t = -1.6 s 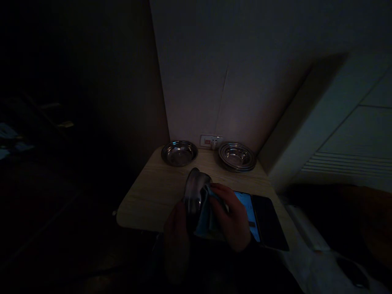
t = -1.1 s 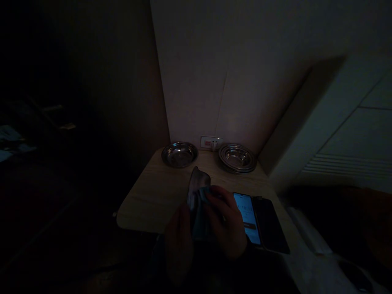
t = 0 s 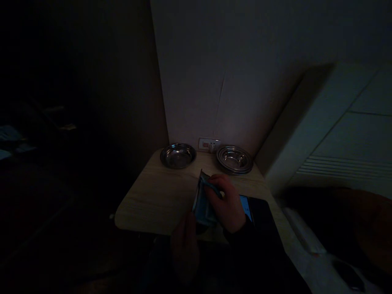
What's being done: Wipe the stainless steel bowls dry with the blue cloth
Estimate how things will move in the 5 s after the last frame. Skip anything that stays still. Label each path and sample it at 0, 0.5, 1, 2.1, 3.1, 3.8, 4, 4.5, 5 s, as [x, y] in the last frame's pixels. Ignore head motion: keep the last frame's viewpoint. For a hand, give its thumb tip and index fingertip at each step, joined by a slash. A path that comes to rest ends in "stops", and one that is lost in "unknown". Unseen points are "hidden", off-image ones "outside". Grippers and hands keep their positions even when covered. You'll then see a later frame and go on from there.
blue cloth: [205, 204] [203, 206] [204, 213] [201, 204] [209, 209] [200, 210] [202, 202] [202, 209] [200, 209]
left hand: [189, 216]/[192, 214] [187, 218]/[190, 213] [193, 223]/[191, 217] [187, 222]/[188, 211] [178, 213]/[181, 206] [189, 221]/[187, 214] [187, 219]/[187, 213] [188, 220]/[190, 213] [192, 228]/[187, 215]
right hand: [207, 196]/[204, 194] [200, 200]/[199, 197] [202, 197]/[202, 194] [201, 197]/[199, 194] [214, 200]/[212, 191] [202, 201]/[197, 194] [202, 200]/[198, 196] [200, 201]/[198, 198] [198, 202]/[196, 199]

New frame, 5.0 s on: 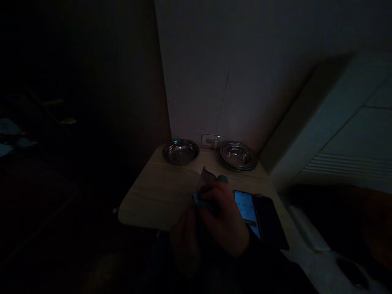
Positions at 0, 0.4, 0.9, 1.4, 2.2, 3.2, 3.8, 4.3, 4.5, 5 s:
stainless steel bowl: [204, 192] [205, 202] [204, 193] [202, 201] [206, 196] [207, 197] [207, 194] [207, 203] [208, 202] [207, 193]
blue cloth: [205, 207] [208, 199] [204, 209] [220, 204] [211, 211] [209, 215] [207, 213] [212, 207] [213, 200] [208, 214]
left hand: [196, 226]/[190, 213] [194, 229]/[197, 217] [195, 225]/[192, 216] [184, 217]/[185, 212] [196, 228]/[195, 215] [198, 232]/[197, 217] [196, 231]/[197, 219] [199, 236]/[200, 227] [198, 235]/[197, 224] [195, 228]/[193, 215]
right hand: [202, 200]/[200, 197] [206, 191]/[206, 190] [202, 197]/[200, 195] [223, 190]/[220, 184] [209, 199]/[206, 196] [210, 198]/[209, 196] [208, 199]/[206, 196] [211, 194]/[212, 193] [209, 196]/[210, 194] [205, 209]/[201, 206]

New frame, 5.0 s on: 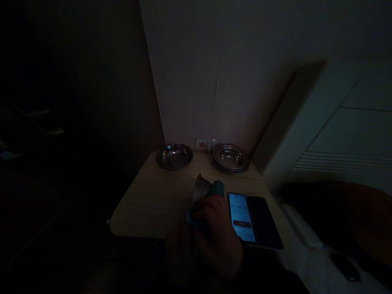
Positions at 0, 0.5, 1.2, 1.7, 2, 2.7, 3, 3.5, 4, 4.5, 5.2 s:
stainless steel bowl: [200, 197] [196, 206] [200, 205] [202, 205] [198, 207] [201, 202] [201, 201] [196, 204] stops
blue cloth: [199, 218] [219, 197] [216, 217] [210, 215] [204, 220] [206, 213] [208, 212] [210, 201] [206, 212] [201, 209] [202, 204]
left hand: [188, 233]/[186, 220] [187, 238]/[181, 221] [191, 216]/[189, 211] [197, 222]/[199, 218] [194, 220]/[198, 219] [196, 218]/[201, 216] [197, 218]/[199, 215] [187, 217]/[191, 219] [183, 229]/[183, 219] [188, 222]/[191, 214] [187, 217]/[191, 212]
right hand: [196, 213]/[191, 210] [227, 181]/[223, 181] [216, 203]/[213, 194] [208, 202]/[206, 199] [205, 204]/[202, 201] [204, 202]/[200, 199] [206, 201]/[202, 197] [208, 183]/[206, 181] [208, 196]/[204, 189] [196, 199]/[190, 195] [197, 204]/[189, 199]

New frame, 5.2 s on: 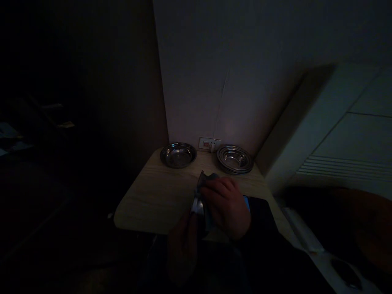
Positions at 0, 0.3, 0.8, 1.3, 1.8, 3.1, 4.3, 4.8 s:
stainless steel bowl: [200, 203] [198, 201] [200, 200] [197, 202] [197, 199] [187, 198] [189, 197] [192, 194]
blue cloth: [208, 204] [205, 203] [206, 206] [209, 221] [211, 219] [196, 210] [208, 211] [208, 205]
left hand: [192, 216]/[195, 212] [191, 217]/[192, 212] [192, 217]/[195, 212] [185, 231]/[184, 219] [183, 212]/[184, 210] [175, 209]/[178, 209] [173, 203]/[178, 206] [179, 206]/[181, 207]
right hand: [203, 203]/[195, 198] [202, 203]/[193, 197] [203, 204]/[195, 197] [216, 207]/[211, 199] [209, 226]/[203, 213] [200, 205]/[191, 198] [198, 219]/[190, 211] [198, 216]/[188, 209]

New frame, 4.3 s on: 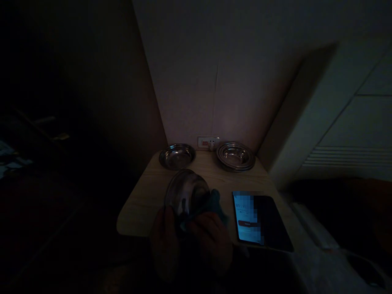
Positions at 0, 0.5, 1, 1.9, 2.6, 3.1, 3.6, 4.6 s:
stainless steel bowl: [187, 198] [189, 194] [199, 195] [204, 201] [204, 196] [202, 197] stops
blue cloth: [205, 212] [204, 205] [207, 209] [211, 218] [205, 219] [211, 225] [211, 225] [212, 228]
left hand: [169, 206]/[176, 208] [175, 208]/[179, 208] [193, 217]/[196, 214] [200, 223]/[203, 218] [196, 221]/[201, 216] [198, 224]/[201, 216] [199, 225]/[202, 217] [201, 228]/[205, 219]
right hand: [195, 221]/[186, 213] [194, 218]/[184, 211] [207, 221]/[201, 213] [214, 201]/[209, 200] [208, 210]/[202, 207] [213, 201]/[214, 198] stops

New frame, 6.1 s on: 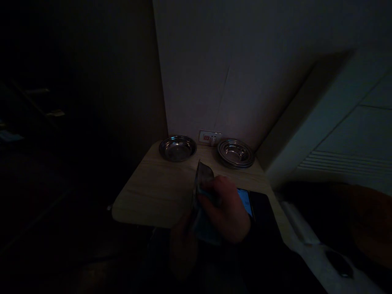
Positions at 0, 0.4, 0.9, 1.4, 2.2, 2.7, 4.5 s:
stainless steel bowl: [202, 187] [200, 191] [202, 192] [197, 194] [199, 188] [200, 187] hidden
blue cloth: [206, 220] [204, 212] [217, 199] [211, 196] [208, 189] [202, 202] [196, 210]
left hand: [193, 220]/[197, 210] [193, 220]/[196, 213] [188, 228]/[189, 218] [186, 224]/[186, 214] [193, 215]/[195, 208] [191, 216]/[193, 208] unknown
right hand: [200, 198]/[199, 195] [200, 194]/[198, 190] [220, 177]/[217, 174] [215, 202]/[210, 191] [201, 204]/[193, 193] [200, 202]/[192, 192] [202, 192]/[197, 190]

